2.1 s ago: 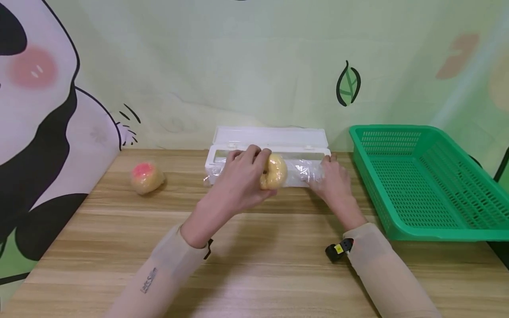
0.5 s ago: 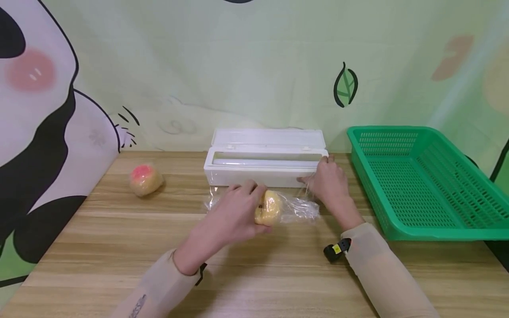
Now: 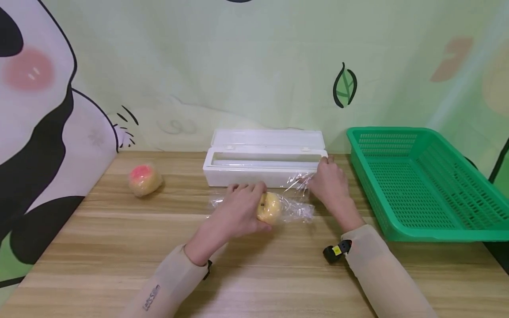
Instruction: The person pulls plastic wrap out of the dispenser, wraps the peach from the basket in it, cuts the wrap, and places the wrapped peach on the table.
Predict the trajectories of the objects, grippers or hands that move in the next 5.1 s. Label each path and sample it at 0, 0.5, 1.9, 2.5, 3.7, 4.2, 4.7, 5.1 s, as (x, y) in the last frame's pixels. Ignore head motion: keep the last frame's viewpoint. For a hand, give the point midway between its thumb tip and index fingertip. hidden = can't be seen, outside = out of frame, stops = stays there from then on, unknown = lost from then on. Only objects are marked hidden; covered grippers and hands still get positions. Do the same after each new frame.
yellow and pink peach: (267, 208) (267, 206) (271, 217) (272, 230) stops
clear plastic wrap sheet: (283, 205) (282, 202) (290, 209) (294, 220) stops
left hand: (265, 206) (264, 207) (280, 196) (297, 182) (317, 168) (318, 165) (318, 165) (313, 163)

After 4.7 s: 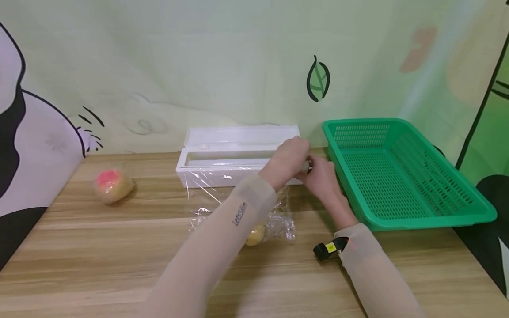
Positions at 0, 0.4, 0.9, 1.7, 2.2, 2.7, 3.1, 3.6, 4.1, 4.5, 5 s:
clear plastic wrap sheet: (273, 219) (273, 219) (273, 219) (273, 219) (273, 219) (273, 219) (273, 219) (273, 219) (273, 219) (273, 219) (254, 210)
left hand: (296, 160) (290, 159) (279, 156) (251, 159) (240, 159) (218, 161) (208, 163) (205, 162) (185, 163) (188, 167) (244, 218)

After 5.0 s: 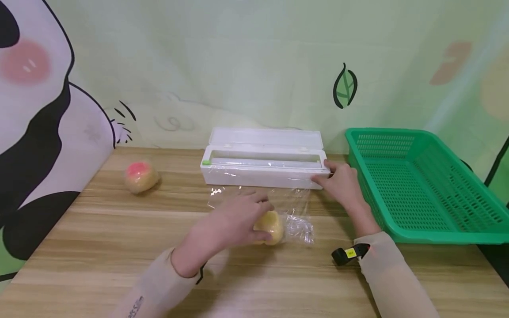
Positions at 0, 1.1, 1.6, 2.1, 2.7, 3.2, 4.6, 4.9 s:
yellow and pink peach: (268, 227) (268, 222) (267, 221) (267, 219) (269, 219) (267, 216) (268, 213) (267, 209)
clear plastic wrap sheet: (278, 211) (278, 208) (276, 207) (275, 206) (275, 207) (268, 207) stops
left hand: (265, 217) (265, 216) (264, 213) (265, 209) (265, 207) (263, 199) (262, 209) (261, 203)
right hand: (311, 168) (313, 166) (311, 165) (312, 158) (283, 181) (265, 211) (267, 196) (266, 199)

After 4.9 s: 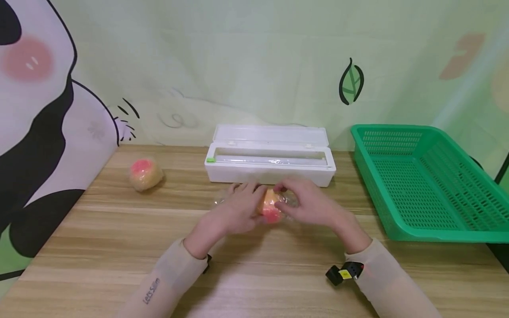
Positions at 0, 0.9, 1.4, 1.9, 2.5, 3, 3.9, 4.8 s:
yellow and pink peach: (271, 207) (272, 205) (274, 197) (272, 190) (269, 188) (268, 187) (262, 191) (264, 191)
clear plastic wrap sheet: (271, 206) (270, 204) (270, 195) (271, 189) (269, 188) (268, 186) (262, 188) (264, 190)
left hand: (265, 201) (260, 187) (253, 186) (253, 175) (251, 172) (249, 168) (245, 163) (256, 168)

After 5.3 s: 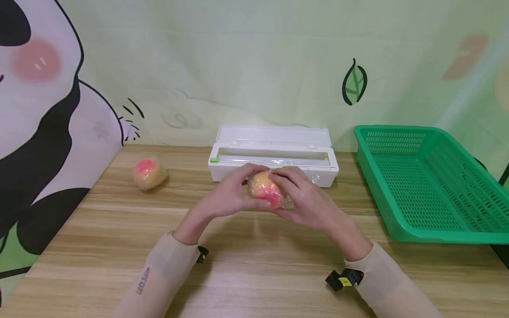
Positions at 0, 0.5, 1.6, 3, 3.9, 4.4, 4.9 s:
yellow and pink peach: (266, 190) (267, 190) (258, 175) (269, 174) (277, 180) (277, 181) (279, 185)
clear plastic wrap sheet: (266, 190) (270, 190) (269, 174) (275, 172) (279, 177) (278, 179) (279, 183)
left hand: (267, 184) (265, 182) (254, 167) (264, 168) (272, 174) (273, 176) (275, 181)
right hand: (266, 192) (268, 191) (278, 183) (285, 171) (291, 168) (289, 168) (288, 172)

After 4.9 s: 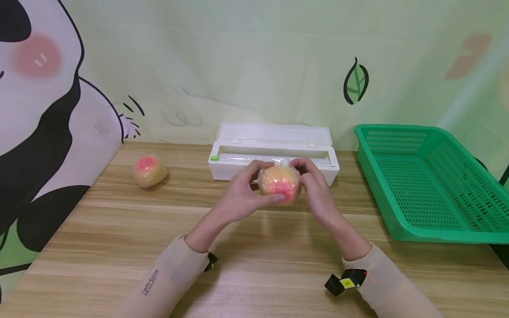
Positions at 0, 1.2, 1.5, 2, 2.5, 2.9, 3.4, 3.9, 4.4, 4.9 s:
yellow and pink peach: (279, 184) (278, 188) (275, 187) (268, 177) (270, 176) (273, 179) (280, 186) (275, 183) (254, 185) (212, 186)
clear plastic wrap sheet: (279, 182) (278, 187) (275, 187) (268, 177) (270, 176) (273, 179) (280, 186) (275, 183) (254, 185) (212, 186)
left hand: (275, 180) (275, 184) (276, 178) (267, 169) (267, 167) (266, 166) (276, 174) (275, 184) (258, 183) (219, 182)
right hand: (289, 170) (283, 172) (284, 170) (286, 165) (272, 172) (274, 173) (277, 176) (275, 174) (278, 180) (281, 180)

